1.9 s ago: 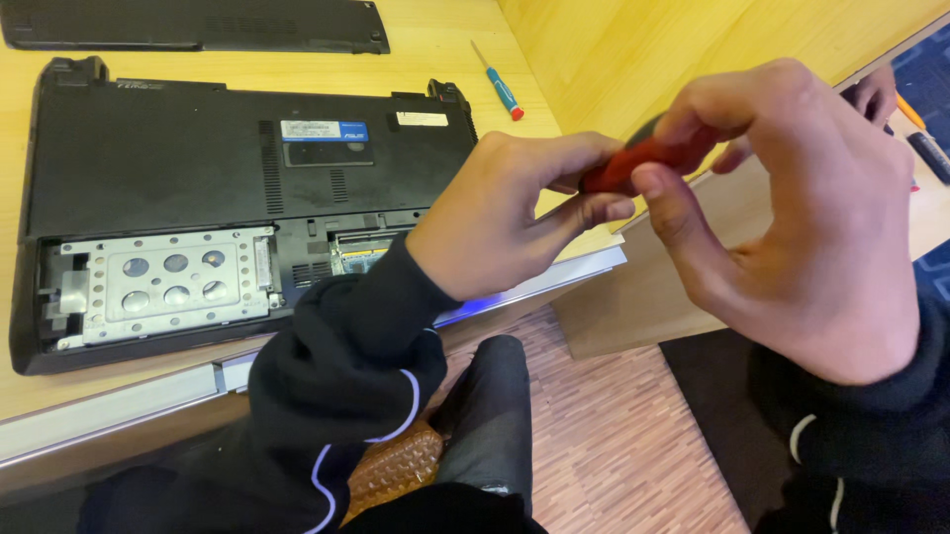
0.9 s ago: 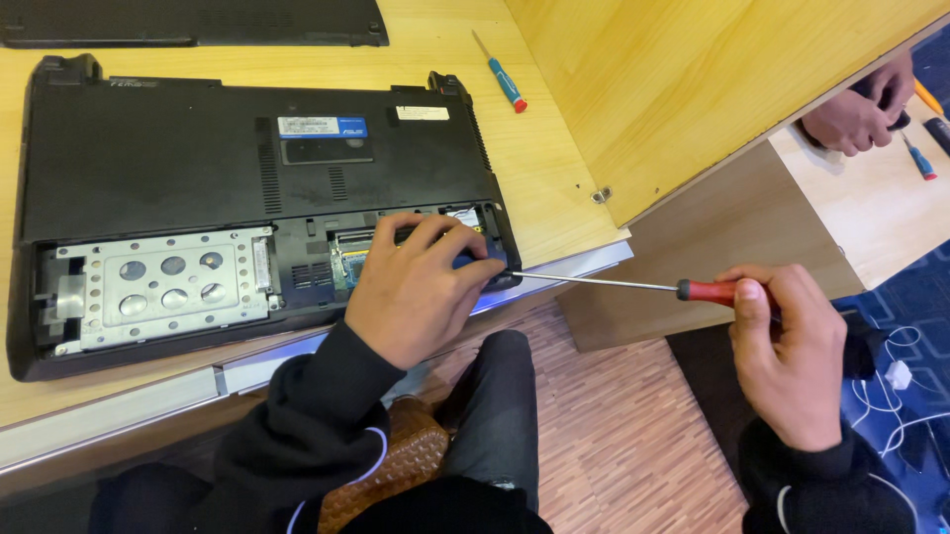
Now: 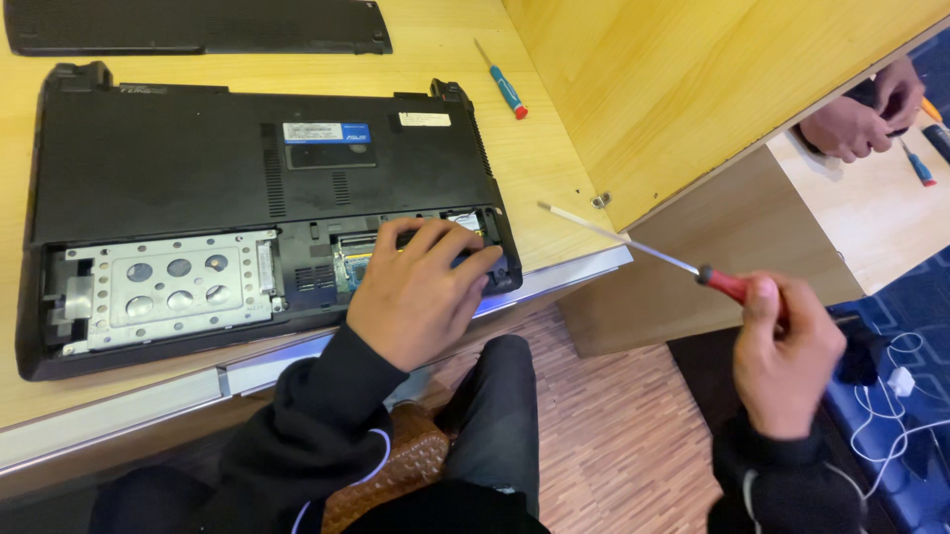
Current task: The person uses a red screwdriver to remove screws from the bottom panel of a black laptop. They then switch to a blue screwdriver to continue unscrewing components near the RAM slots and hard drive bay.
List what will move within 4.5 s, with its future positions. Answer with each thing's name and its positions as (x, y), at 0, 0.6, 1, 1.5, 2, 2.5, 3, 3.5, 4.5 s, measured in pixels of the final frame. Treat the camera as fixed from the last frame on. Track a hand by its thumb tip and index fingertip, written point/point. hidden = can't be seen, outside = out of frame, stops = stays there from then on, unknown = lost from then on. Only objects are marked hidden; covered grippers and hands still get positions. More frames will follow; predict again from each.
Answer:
red-handled screwdriver: (704, 274) (531, 178) (539, 177) stops
small blue screwdriver: (503, 85) (503, 85) (535, 56) (551, 296) (540, 291) (534, 306) (547, 304) (534, 316) (561, 343)
left hand: (477, 275)/(495, 256) (478, 273)/(487, 259) (465, 268)/(474, 246) (476, 272)/(495, 267) (477, 273)/(496, 267) (479, 270)/(495, 269) (480, 273)/(496, 270) (485, 276)/(497, 270) (508, 255)/(497, 264)
right hand: (758, 281)/(736, 284) (524, 134)/(549, 112) (552, 91)/(557, 84) (569, 313)/(569, 304) (562, 306)/(560, 304) (553, 316)/(537, 335) (556, 322)/(552, 324) (543, 333)/(529, 345) (569, 355)/(543, 361)

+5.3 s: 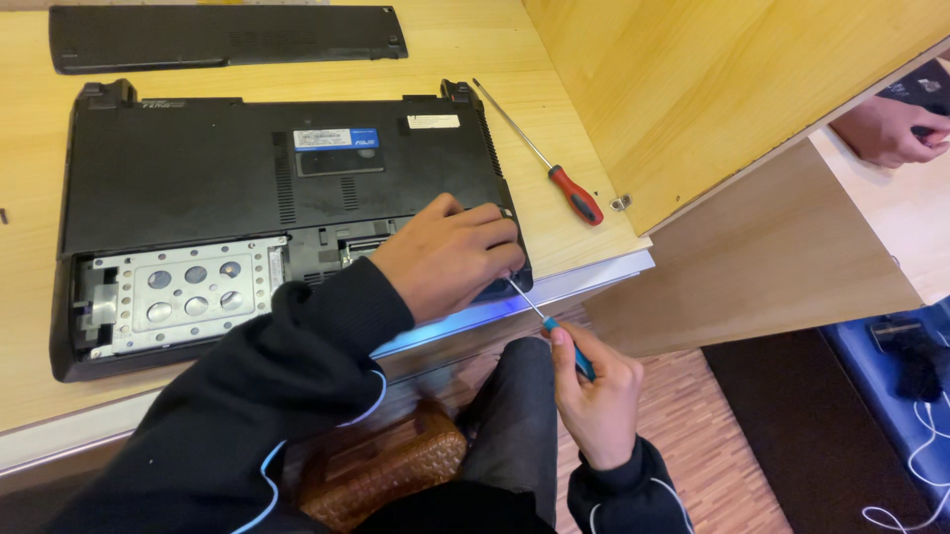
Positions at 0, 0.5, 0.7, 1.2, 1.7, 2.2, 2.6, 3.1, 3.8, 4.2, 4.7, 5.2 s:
small blue screwdriver: (554, 328) (559, 318) (545, 330) (533, 329) (561, 363) (502, 364) (526, 370) (587, 338) (566, 259) (566, 289) (584, 329) (590, 331)
black laptop: (288, 218) (288, 218) (288, 218) (288, 218) (288, 218) (288, 218) (288, 218) (288, 218) (272, 202) (276, 237) (284, 281) (284, 283)
left hand: (506, 268)/(503, 268) (506, 268)/(499, 273) (506, 263)/(504, 267) (513, 268)/(513, 254) (284, 242)/(281, 249) outside outside (171, 334)/(43, 267) (156, 299)/(28, 244) (164, 357)/(43, 309) (172, 419)/(30, 373) (154, 468)/outside
right hand: (559, 335)/(550, 330) (563, 326)/(562, 328) (552, 338)/(536, 343) (543, 335)/(519, 340) (573, 375)/(549, 374) (512, 370)/(492, 369) (533, 376)/(513, 371) (584, 351)/(585, 336) (514, 267)/(550, 272) (522, 294)/(546, 301) (549, 327)/(564, 333) (561, 327)/(570, 338)

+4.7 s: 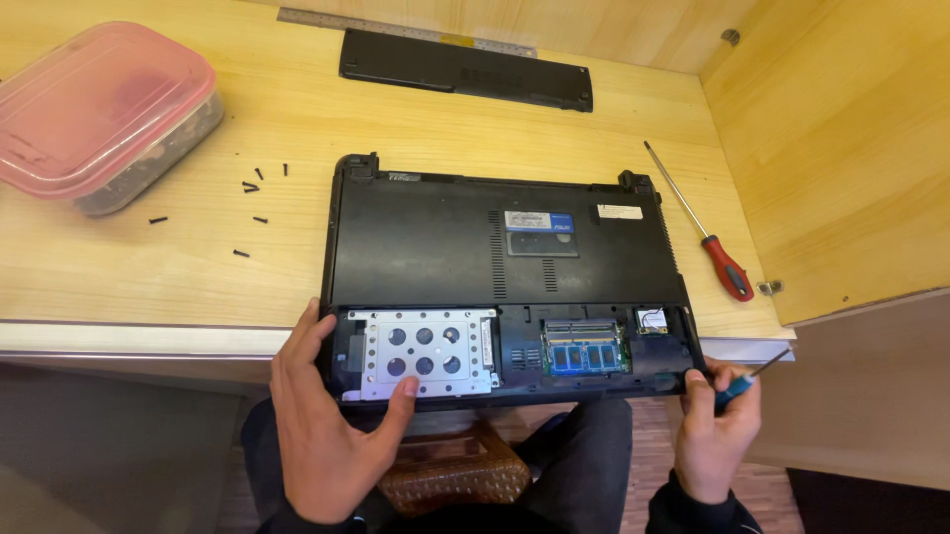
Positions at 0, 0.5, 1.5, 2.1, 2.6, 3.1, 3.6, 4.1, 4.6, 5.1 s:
red-handled screwdriver: (710, 242) (710, 242) (710, 242) (710, 242) (710, 242) (710, 242) (710, 242) (710, 242) (707, 212) (779, 247)
small blue screwdriver: (738, 387) (741, 390) (745, 391) (745, 391) (745, 388) (734, 390) (722, 292) (672, 241) (687, 237) (687, 237)
black laptop: (508, 286) (507, 287) (509, 283) (510, 282) (511, 281) (507, 278) (483, 267) (486, 262) (490, 248) (490, 248)
left hand: (408, 379)/(330, 318) (390, 416)/(304, 334) (373, 415)/(299, 352) (374, 413)/(299, 354) (378, 413)/(305, 352) (375, 409)/(305, 348) (370, 373)/(307, 316) (453, 384)/(367, 311) (478, 368)/(402, 299) (476, 347)/(408, 279)
right hand: (697, 377)/(716, 386) (705, 379)/(716, 392) (710, 376)/(715, 386) (710, 375)/(713, 388) (710, 375)/(716, 390) (695, 376)/(707, 388) (726, 308)/(731, 270) (693, 245)/(705, 225) (724, 229)/(726, 212) (796, 271)/(791, 256)

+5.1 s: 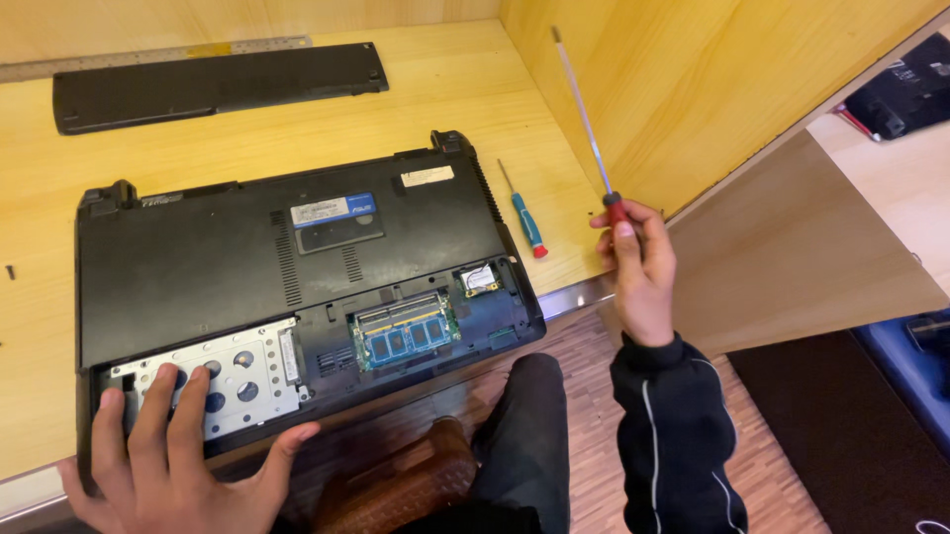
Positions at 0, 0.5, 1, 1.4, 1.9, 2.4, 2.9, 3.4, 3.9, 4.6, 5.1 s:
red-handled screwdriver: (612, 199) (613, 240) (619, 313) (613, 304) (592, 306) (548, 283) (520, 294) (510, 291) (484, 279) (488, 334) (504, 310)
left hand: (313, 422)/(200, 380) (287, 431)/(205, 384) (306, 429)/(270, 388) (400, 371)/(400, 358) (421, 374)/(426, 361) (414, 373)/(426, 361) (417, 373)/(419, 358) (379, 369)/(393, 343) (396, 372)/(417, 352) (396, 369)/(418, 352) (412, 356)/(422, 356)
right hand: (621, 225)/(616, 210) (611, 266)/(614, 232) (616, 337)/(615, 304) (612, 322)/(600, 290) (586, 321)/(578, 280) (535, 295)/(596, 270) (513, 305)/(594, 285) (507, 276)/(604, 270) (477, 259)/(580, 252) (546, 280)/(567, 317) (488, 320)/(589, 311)

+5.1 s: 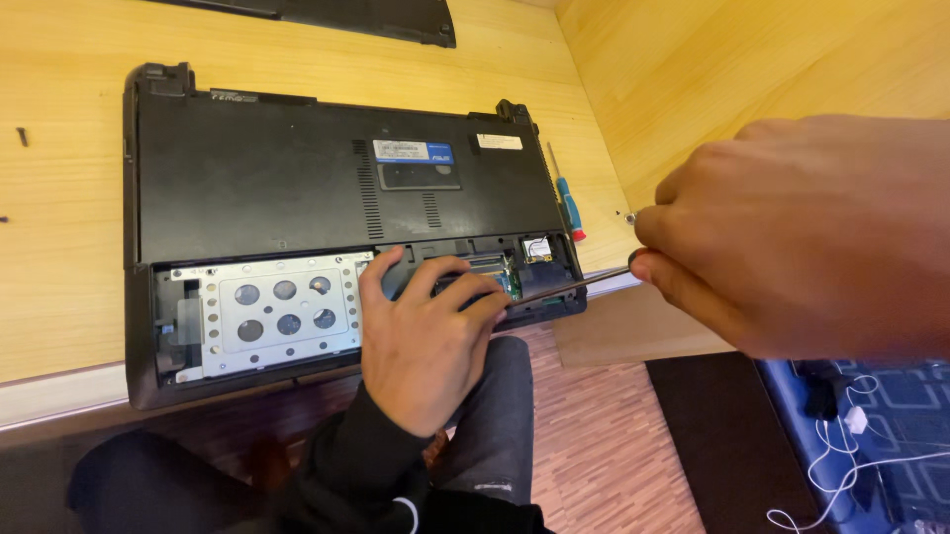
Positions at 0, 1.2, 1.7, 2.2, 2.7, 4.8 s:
left hand: (497, 303)/(506, 304) (479, 291)/(488, 292) (495, 313)/(500, 288) (499, 325)/(503, 292) (498, 326)/(503, 293) (584, 306)/(597, 305)
right hand: (627, 273)/(721, 278) (638, 272)/(679, 256) (624, 291)/(711, 273) (628, 283)/(704, 274) (646, 243)/(754, 265) unknown

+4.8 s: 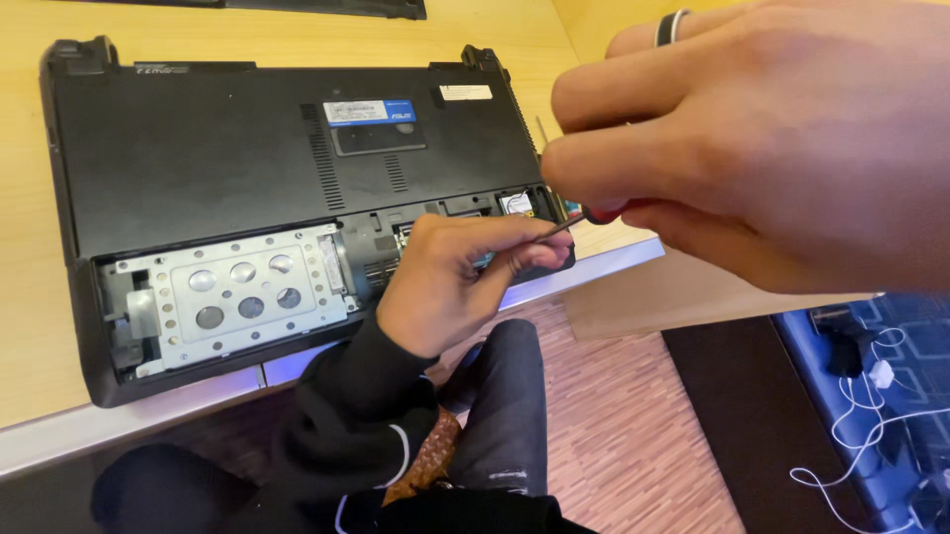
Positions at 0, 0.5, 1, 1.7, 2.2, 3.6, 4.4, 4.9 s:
red-handled screwdriver: (588, 215) (573, 207) (647, 162) (618, 213) (616, 198) (607, 212) (635, 215) (659, 205)
left hand: (553, 245)/(567, 244) (559, 242)/(565, 230) (584, 214)/(619, 206) (383, 239)/(408, 211) (157, 248)/(120, 207) (164, 247)/(127, 207) stops

